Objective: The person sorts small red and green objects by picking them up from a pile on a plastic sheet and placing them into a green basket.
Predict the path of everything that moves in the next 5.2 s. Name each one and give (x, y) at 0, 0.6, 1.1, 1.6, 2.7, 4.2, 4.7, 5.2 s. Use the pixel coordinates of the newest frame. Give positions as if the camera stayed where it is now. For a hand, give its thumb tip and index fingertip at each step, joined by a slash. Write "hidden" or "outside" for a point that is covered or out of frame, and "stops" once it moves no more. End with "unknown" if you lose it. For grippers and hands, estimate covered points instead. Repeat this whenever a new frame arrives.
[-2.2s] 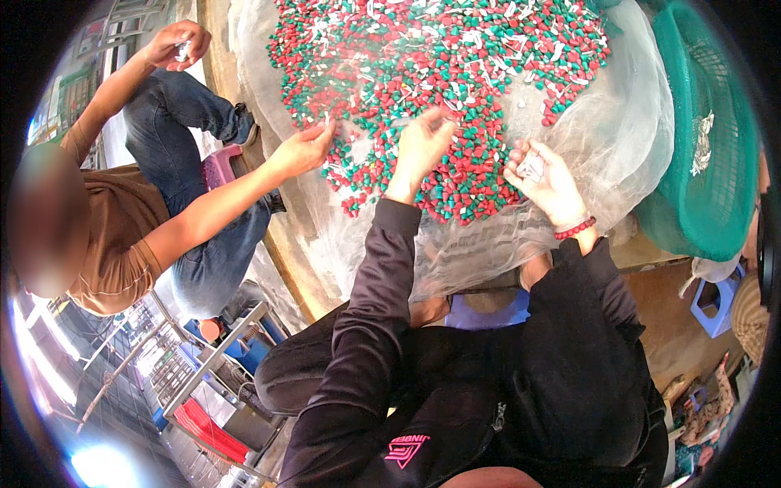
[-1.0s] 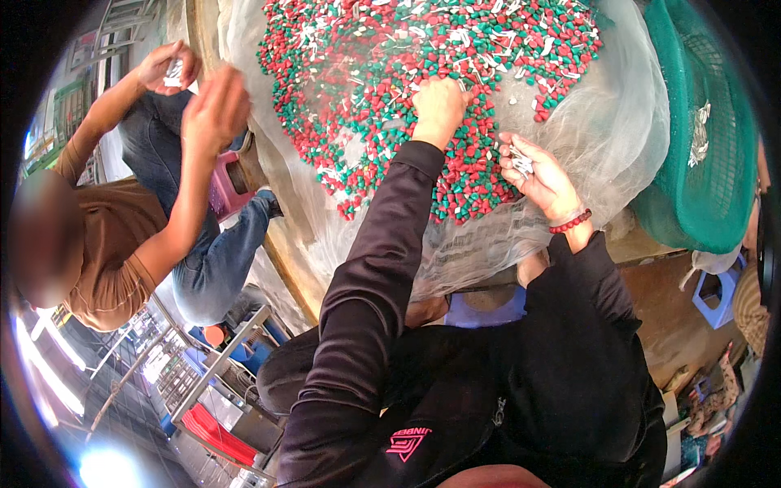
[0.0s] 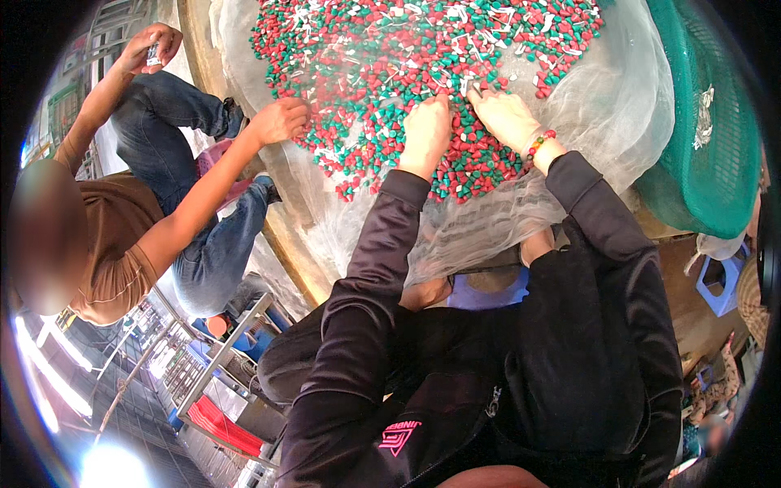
bunch of small silver metal pieces: hidden (563, 118) hidden hidden hidden (575, 113) (525, 141) (564, 108)
left hand: (453, 113)/(445, 103) (458, 109)/(444, 106) (396, 79)/(419, 78) (447, 97)/(441, 90) (420, 101)/(422, 84) (442, 98)/(426, 91) (517, 138)/(524, 119) (480, 147)/(472, 133)
right hand: (485, 107)/(482, 96) (552, 85)/(550, 113) (475, 100)/(469, 89) (494, 92)/(490, 83) (512, 106)/(502, 88) (585, 92)/(578, 102) (519, 108)/(502, 117) (561, 85)/(553, 90)

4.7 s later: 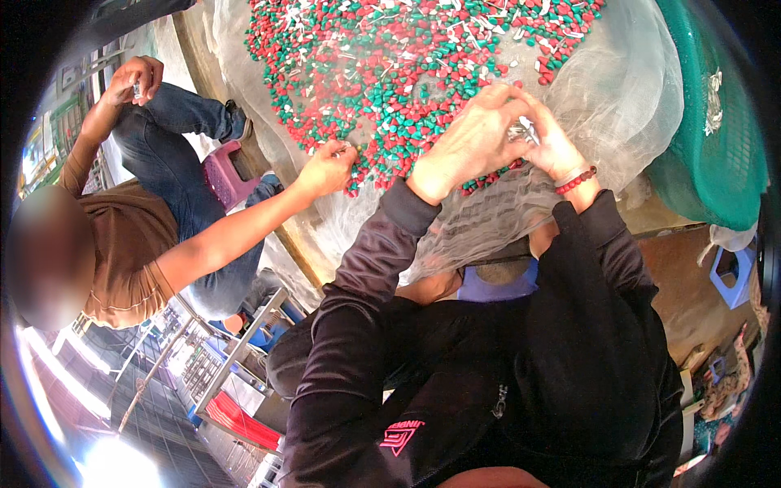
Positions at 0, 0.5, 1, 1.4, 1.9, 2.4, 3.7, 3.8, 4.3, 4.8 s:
bunch of small silver metal pieces: (525, 129) (564, 93) (548, 110) (541, 114) hidden hidden hidden hidden hidden hidden
bunch of small silver metal pieces: hidden hidden hidden hidden hidden hidden (402, 112) (410, 115) (400, 131) hidden
left hand: (514, 127)/(521, 108) (480, 137)/(470, 123) (466, 85)/(451, 78) (524, 103)/(515, 89) (434, 82)/(427, 73) (448, 98)/(450, 88) (409, 96)/(412, 106) (411, 97)/(416, 104) (393, 114)/(403, 117) (447, 128)/(438, 128)
right hand: (516, 96)/(499, 105) (559, 69)/(550, 75) (544, 84)/(530, 95) (544, 81)/(530, 98) unknown

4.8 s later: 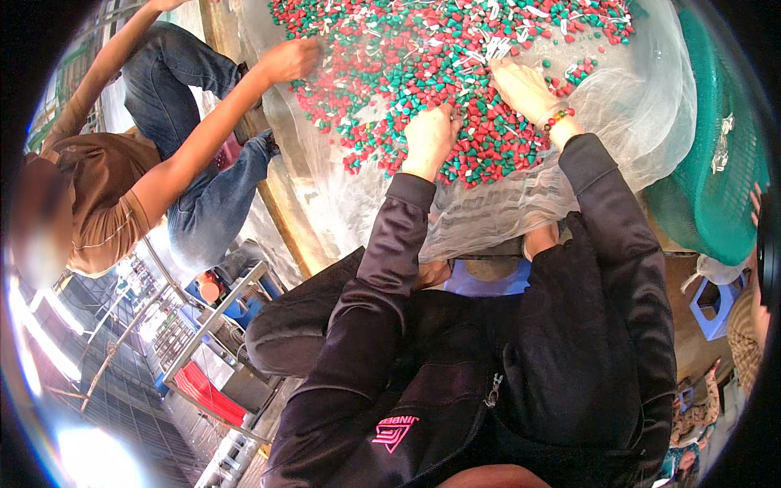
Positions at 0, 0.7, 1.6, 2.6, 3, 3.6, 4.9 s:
bunch of small silver metal pieces: hidden hidden hidden hidden (498, 95) (516, 114) (551, 116)
left hand: (463, 119)/(453, 118) (472, 83)/(455, 80) (485, 105)/(471, 100) (448, 45)/(463, 40) (472, 65)/(462, 64) (476, 94)/(457, 86) (377, 128)/(369, 120)
right hand: (497, 75)/(501, 69) (509, 129)/(511, 124) (547, 72)/(541, 64) (501, 39)/(506, 30) (502, 103)/(507, 103) (523, 118)/(523, 126) (559, 95)/(543, 88)

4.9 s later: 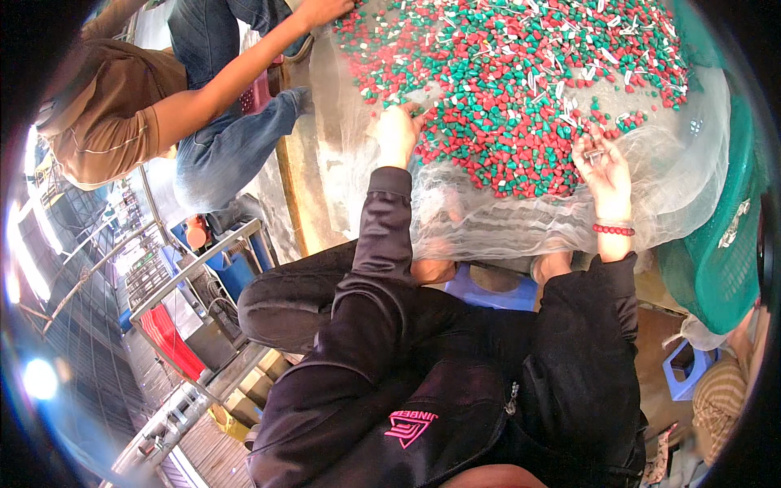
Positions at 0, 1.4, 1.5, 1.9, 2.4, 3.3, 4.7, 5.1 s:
bunch of small silver metal pieces: hidden hidden hidden hidden (422, 107) (486, 98) hidden hidden
bunch of small silver metal pieces: (594, 154) hidden hidden hidden hidden (611, 154) (592, 118) (603, 110)
left hand: (423, 116)/(417, 106) (416, 97)/(416, 102) (434, 114)/(424, 101) (429, 113)/(422, 103) (417, 86)/(422, 93) (489, 80)/(491, 93) (503, 86)/(512, 92) (547, 123)/(536, 117)
right hand: (607, 137)/(594, 126) (572, 108)/(575, 104) (569, 117)/(569, 110) (550, 112)/(549, 105) (585, 113)/(574, 121) (604, 118)/(591, 123) (577, 109)/(582, 99) (585, 94)/(587, 79)

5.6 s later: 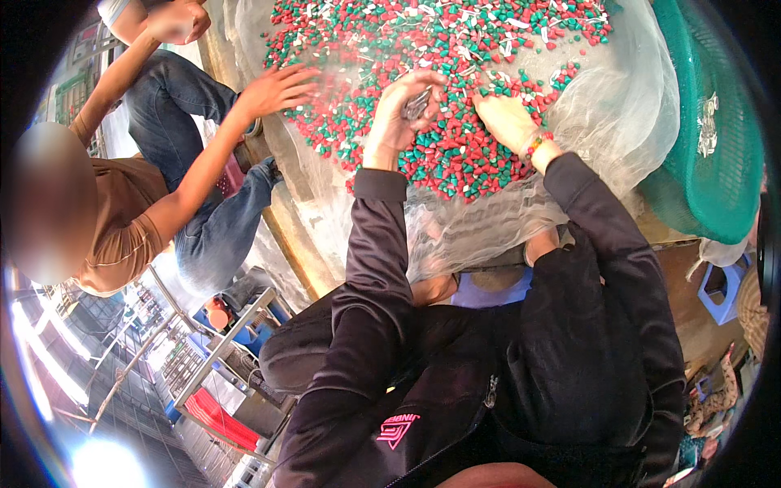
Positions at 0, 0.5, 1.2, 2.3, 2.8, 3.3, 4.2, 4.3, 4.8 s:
left hand: (417, 80)/(440, 78) (470, 87)/(456, 77) (470, 73)/(451, 80) (578, 135)/(598, 110) (460, 100)/(435, 66) (401, 75)/(384, 66) (452, 143)/(435, 140) (440, 132)/(423, 129) (385, 125)/(382, 113)
right hand: (488, 111)/(486, 107) (491, 95)/(493, 94) (571, 84)/(556, 84) (571, 85)/(551, 78) unknown

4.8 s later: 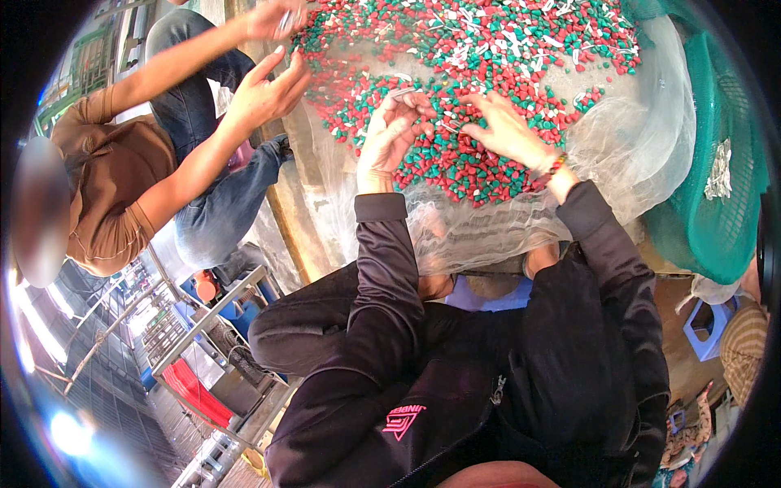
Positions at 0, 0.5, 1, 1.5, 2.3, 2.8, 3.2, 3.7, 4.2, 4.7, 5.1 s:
bunch of small silver metal pieces: hidden hidden (563, 136) hidden hidden (539, 162) (571, 151) (586, 141) (545, 149) (575, 158) (626, 173)
left hand: (410, 117)/(408, 104) (456, 133)/(452, 120) (417, 86)/(435, 84) (457, 108)/(447, 106) (402, 82)/(402, 75) (513, 140)/(516, 127) (414, 88)/(406, 84) (428, 100)/(420, 96) (525, 116)/(521, 104) (472, 99)/(476, 78) (476, 100)/(469, 93)
right hand: (470, 122)/(468, 99) (525, 149)/(528, 140) (563, 128)/(558, 125) (519, 134)/(520, 125) (552, 135)/(551, 144) (543, 141)/(521, 133) (567, 121)/(573, 137) (587, 123)/(577, 108) (558, 119)/(541, 122) (580, 124)/(584, 150) (639, 149)/(627, 136)

